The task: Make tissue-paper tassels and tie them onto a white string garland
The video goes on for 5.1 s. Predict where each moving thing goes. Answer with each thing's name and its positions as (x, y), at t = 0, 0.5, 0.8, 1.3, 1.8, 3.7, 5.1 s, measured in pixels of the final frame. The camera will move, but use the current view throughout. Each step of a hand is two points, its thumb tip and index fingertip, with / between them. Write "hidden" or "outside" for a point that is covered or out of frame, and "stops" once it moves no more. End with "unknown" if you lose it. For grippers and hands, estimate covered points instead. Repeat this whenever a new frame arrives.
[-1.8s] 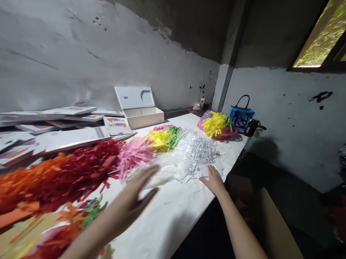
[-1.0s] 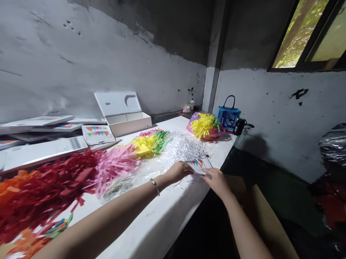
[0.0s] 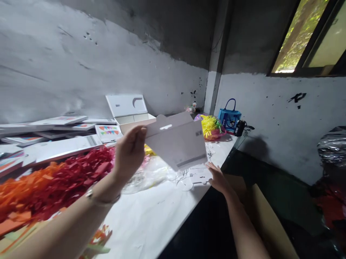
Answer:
white printed flat packaging box: (177, 142) outside hidden outside outside hidden outside
left hand: (145, 132)/(149, 132) outside unknown
right hand: (204, 174)/(204, 163) outside outside outside outside outside outside

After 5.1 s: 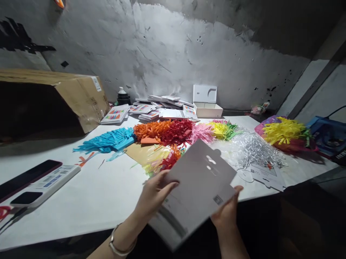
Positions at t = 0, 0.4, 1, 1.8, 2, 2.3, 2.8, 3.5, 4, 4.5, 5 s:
white printed flat packaging box: (190, 193) (180, 217) (175, 232) (176, 212) (186, 209) (186, 206) (184, 212) (188, 208) (178, 219) (175, 222) (180, 219)
left hand: (180, 186)/(179, 175) (174, 200)/(163, 215) (175, 217)/(179, 223) (163, 195)/(166, 192) (167, 199)/(171, 188) (167, 198)/(170, 190) (165, 195)/(170, 185) (166, 201)/(173, 195) (154, 201)/(155, 193) (152, 203)/(152, 199) (155, 206)/(157, 200)
right hand: (207, 188)/(202, 178) (210, 193)/(220, 177) (184, 225)/(193, 226) (204, 207)/(215, 174) (199, 206)/(195, 200) (198, 205)/(196, 206) (199, 198)/(197, 196) (197, 211)/(196, 208) (197, 204)/(206, 195) (203, 199)/(205, 209) (205, 203)/(206, 206)

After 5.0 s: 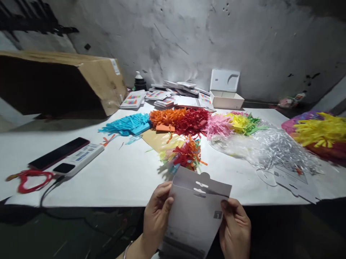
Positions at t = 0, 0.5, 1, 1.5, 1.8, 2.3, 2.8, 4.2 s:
left hand: (170, 197)/(172, 191) (171, 201)/(170, 209) (175, 198)/(171, 198) (174, 200)/(178, 200) (176, 194)/(173, 203) (177, 195)/(171, 203) (176, 190)/(174, 201) (178, 206)/(180, 204)
right hand: (223, 202)/(223, 204) (224, 204)/(228, 203) (224, 205)/(230, 203) (225, 203)/(230, 201) (225, 202)/(228, 201) (226, 204)/(226, 201) (226, 204)/(227, 203) (229, 199)/(231, 202)

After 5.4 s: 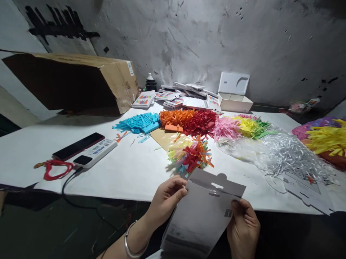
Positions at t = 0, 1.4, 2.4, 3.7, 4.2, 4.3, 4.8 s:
white printed flat packaging box: (201, 214) (202, 219) (197, 222) stops
left hand: (187, 188)/(187, 192) (185, 188)/(188, 188) (193, 193)/(198, 181) (195, 189)/(200, 174) (193, 187)/(201, 176) stops
right hand: (233, 202)/(237, 201) (226, 196)/(224, 190) (210, 193)/(205, 181) (210, 187)/(201, 178) (210, 186)/(206, 183) stops

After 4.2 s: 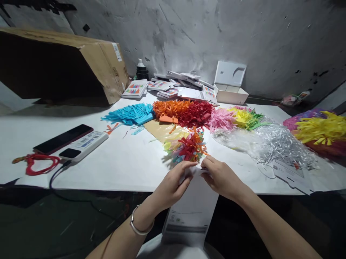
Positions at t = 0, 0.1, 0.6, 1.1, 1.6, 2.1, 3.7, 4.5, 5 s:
white printed flat packaging box: (190, 207) (190, 207) (190, 207) (190, 204) (189, 204) (193, 205) (126, 168) (123, 166) (123, 166)
tan tissue paper sheet: (158, 131) (158, 131) (158, 131) (158, 131) (158, 131) (158, 131) (158, 131) (157, 150) (160, 166)
multicolored bunch of tissue strips: (185, 146) (185, 146) (185, 146) (185, 146) (185, 146) (185, 146) (188, 144) (207, 142) (207, 142)
left hand: (190, 176)/(197, 165) (190, 176)/(197, 165) (190, 178)/(199, 167) (194, 178)/(196, 169) (193, 175)/(196, 171) (192, 174)/(194, 178) (105, 123)/(104, 124) (143, 148)/(154, 149) (147, 160)/(156, 159)
right hand: (206, 175)/(202, 172) (206, 175)/(202, 173) (207, 174)/(203, 173) (207, 180)/(201, 179) (205, 179)/(201, 178) (205, 183)/(214, 192) (164, 153)/(164, 146) (167, 166)/(163, 166) (181, 157)/(189, 145)

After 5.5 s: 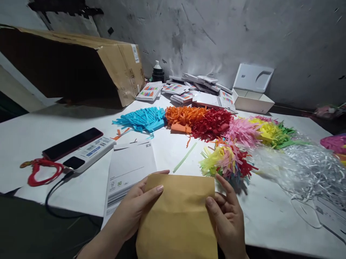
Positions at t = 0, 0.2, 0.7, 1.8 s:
tan tissue paper sheet: (177, 218) (178, 220) (179, 231) (183, 241)
left hand: (167, 186)/(168, 172) (168, 186)/(168, 172) (189, 213)/(199, 187) (188, 211)/(196, 212)
right hand: (210, 199)/(216, 177) (211, 204)/(212, 185) (201, 215)/(198, 206) (204, 208)/(197, 206)

